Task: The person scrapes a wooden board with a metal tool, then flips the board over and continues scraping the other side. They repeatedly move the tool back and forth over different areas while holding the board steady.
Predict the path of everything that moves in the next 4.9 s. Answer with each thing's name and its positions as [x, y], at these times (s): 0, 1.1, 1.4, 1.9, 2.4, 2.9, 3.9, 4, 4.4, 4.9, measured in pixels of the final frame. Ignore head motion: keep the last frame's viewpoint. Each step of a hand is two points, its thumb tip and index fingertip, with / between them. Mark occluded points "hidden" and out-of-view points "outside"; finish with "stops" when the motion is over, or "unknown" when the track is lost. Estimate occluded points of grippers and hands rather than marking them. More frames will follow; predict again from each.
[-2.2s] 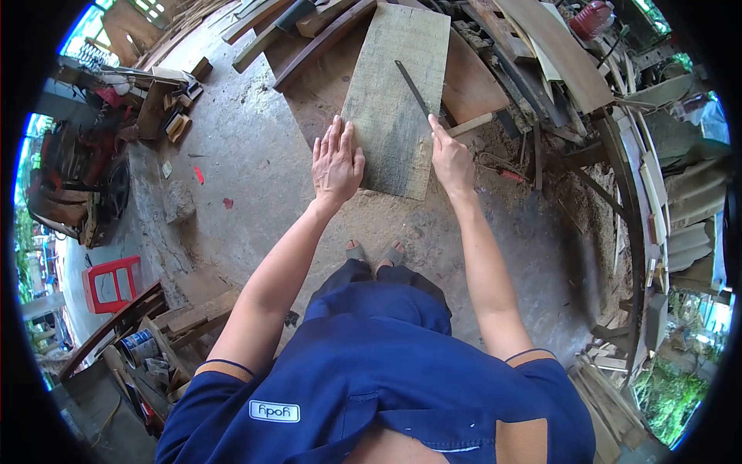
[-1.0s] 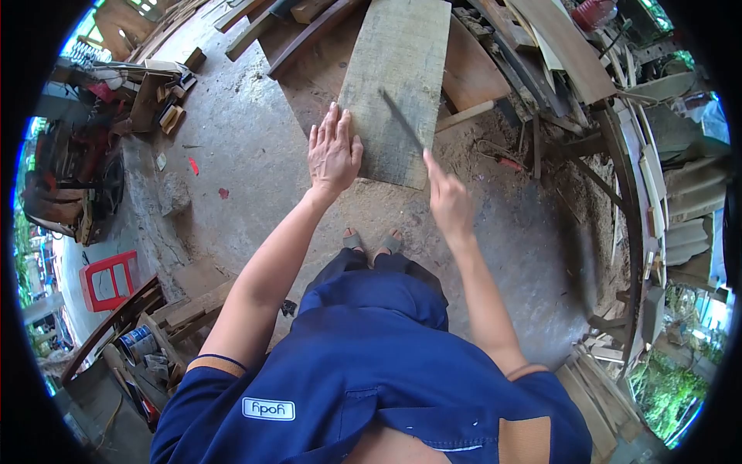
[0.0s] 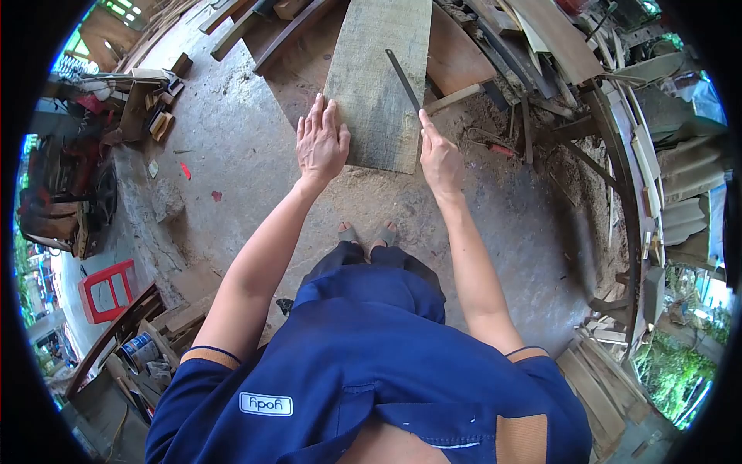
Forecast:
pale wooden board: [379, 72] [379, 72] [379, 72] [379, 72] [379, 72] [379, 72] [379, 67] [381, 68] [410, 101] [390, 86]
long flat metal file: [406, 84] [378, 128] [389, 86] [385, 98] [385, 96] [401, 62] [427, 111] [425, 124] [472, 159] [409, 129]
left hand: [343, 128]/[330, 100] [366, 169]/[326, 101] stops
right hand: [425, 132]/[424, 110] [411, 173]/[405, 153] [416, 132]/[413, 112] [413, 144]/[409, 125] [412, 138]/[407, 119] [423, 104]/[418, 87] [414, 138]/[423, 145] [395, 150]/[412, 158] [450, 195]/[448, 203] [395, 179]/[398, 197]

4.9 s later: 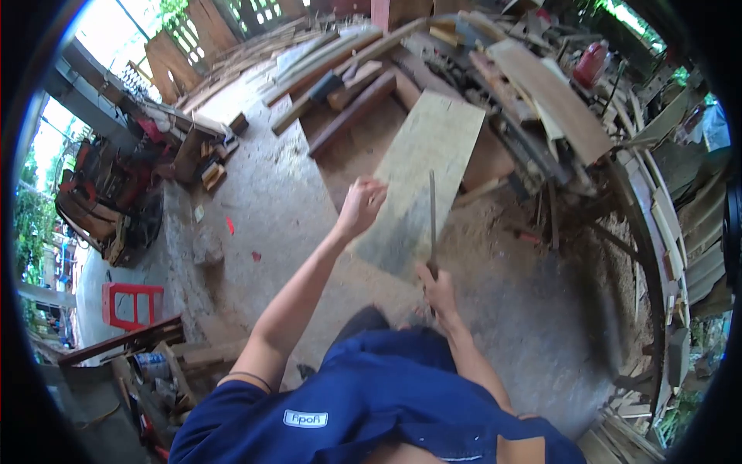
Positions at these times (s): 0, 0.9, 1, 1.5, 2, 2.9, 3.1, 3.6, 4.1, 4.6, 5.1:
pale wooden board: [421, 183] [424, 166] stops
long flat metal file: [434, 223] [362, 237] [363, 237] [374, 196] [374, 174] [382, 197] [403, 166] [395, 170] [384, 196] [391, 216] [410, 201]
left hand: [382, 196]/[385, 184] [354, 259]/[357, 227] [357, 261]/[360, 226] [366, 225]/[346, 194] [371, 223]/[344, 191] [371, 224]/[345, 193] [371, 224]/[347, 192] [364, 227]/[345, 194] [364, 226]/[345, 192] [363, 227]/[346, 193] [384, 219]/[355, 183]
right hand: [418, 266]/[421, 281] [381, 284]/[378, 262] [383, 285]/[381, 262] [392, 242]/[391, 219] [398, 208]/[393, 191] [413, 234]/[407, 216] [421, 207]/[415, 188] [414, 212]/[411, 194] [404, 245]/[400, 223] [410, 259]/[412, 241] [424, 246]/[426, 227]

